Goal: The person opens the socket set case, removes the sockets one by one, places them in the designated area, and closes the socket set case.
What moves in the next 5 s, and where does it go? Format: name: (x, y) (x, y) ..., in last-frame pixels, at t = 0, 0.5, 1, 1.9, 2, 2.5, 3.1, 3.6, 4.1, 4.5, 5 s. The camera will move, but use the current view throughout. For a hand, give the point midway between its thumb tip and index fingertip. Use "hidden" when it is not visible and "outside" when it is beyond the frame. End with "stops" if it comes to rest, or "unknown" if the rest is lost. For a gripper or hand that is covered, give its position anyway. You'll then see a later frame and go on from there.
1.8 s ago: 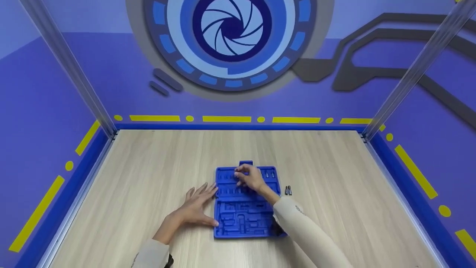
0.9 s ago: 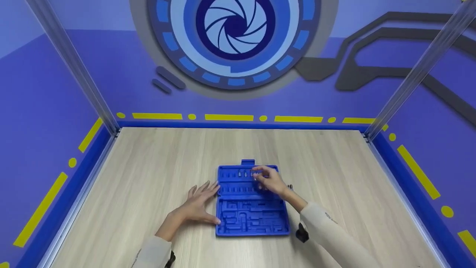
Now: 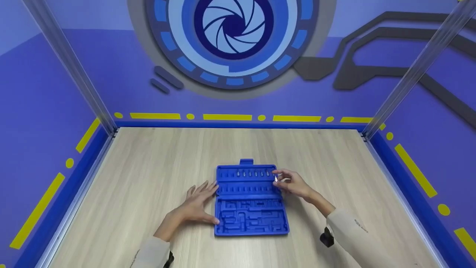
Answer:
small silver bit socket: (276, 178) (290, 181) (295, 189) stops
right hand: (276, 181) (291, 183) (296, 191) (295, 192) (294, 192) (293, 191) (289, 181) (256, 179) (242, 174) stops

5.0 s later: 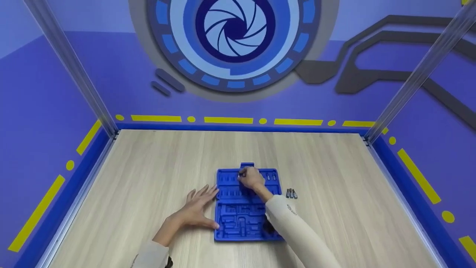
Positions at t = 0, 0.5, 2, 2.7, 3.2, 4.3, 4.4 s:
small silver bit socket: (239, 176) (238, 176) (255, 181) (276, 181) (288, 186) (301, 191) (301, 191)
right hand: (242, 178) (241, 178) (256, 183) (275, 182) (289, 188) (302, 193) (301, 194)

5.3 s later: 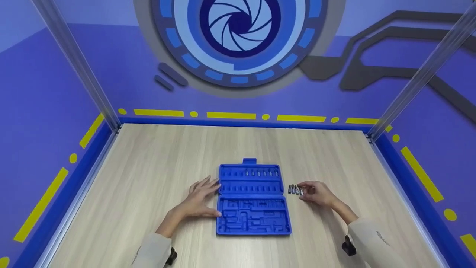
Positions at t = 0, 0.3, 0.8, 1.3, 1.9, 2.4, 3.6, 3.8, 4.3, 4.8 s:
right hand: (301, 194) (301, 194) (300, 192) (299, 182) (261, 175) (249, 173) (249, 174) (249, 173) (250, 176) (252, 176)

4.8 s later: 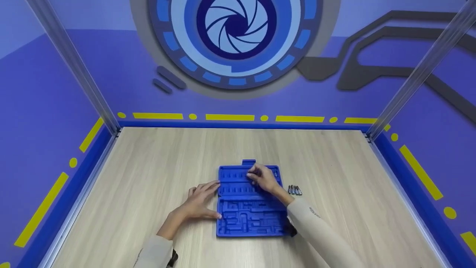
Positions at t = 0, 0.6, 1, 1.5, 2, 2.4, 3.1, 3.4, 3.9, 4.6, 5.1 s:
small silver bit socket: (248, 173) (259, 173) (265, 175) (273, 177) (290, 180) (301, 183) (304, 190) stops
right hand: (252, 177) (260, 174) (265, 175) (273, 178) (291, 182) (302, 186) (304, 192) (303, 193) (302, 186) (261, 176) (256, 174)

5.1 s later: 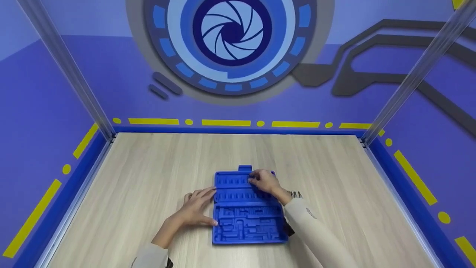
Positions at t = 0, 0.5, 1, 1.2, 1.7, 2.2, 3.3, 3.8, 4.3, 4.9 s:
small silver bit socket: (249, 180) (249, 179) (248, 179) (249, 179) (250, 179) (260, 181) (297, 188) (307, 192) (306, 197) (306, 197)
right hand: (252, 180) (251, 181) (251, 182) (252, 184) (253, 182) (261, 183) (298, 190) (308, 194) (305, 198) (304, 199)

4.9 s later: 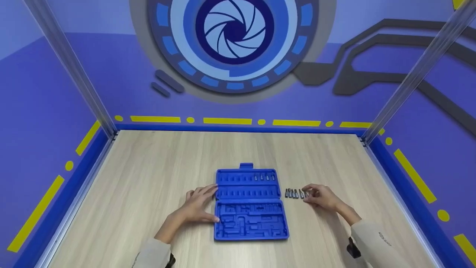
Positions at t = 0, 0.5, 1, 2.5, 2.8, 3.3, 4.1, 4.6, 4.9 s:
small silver bit socket: (256, 178) (256, 178) (256, 178) (256, 177) (256, 177) (257, 175) (270, 177) (280, 178) (289, 181)
right hand: (305, 197) (307, 194) (289, 182) (259, 179) (260, 181) (260, 179) (271, 179) (281, 181) (289, 184)

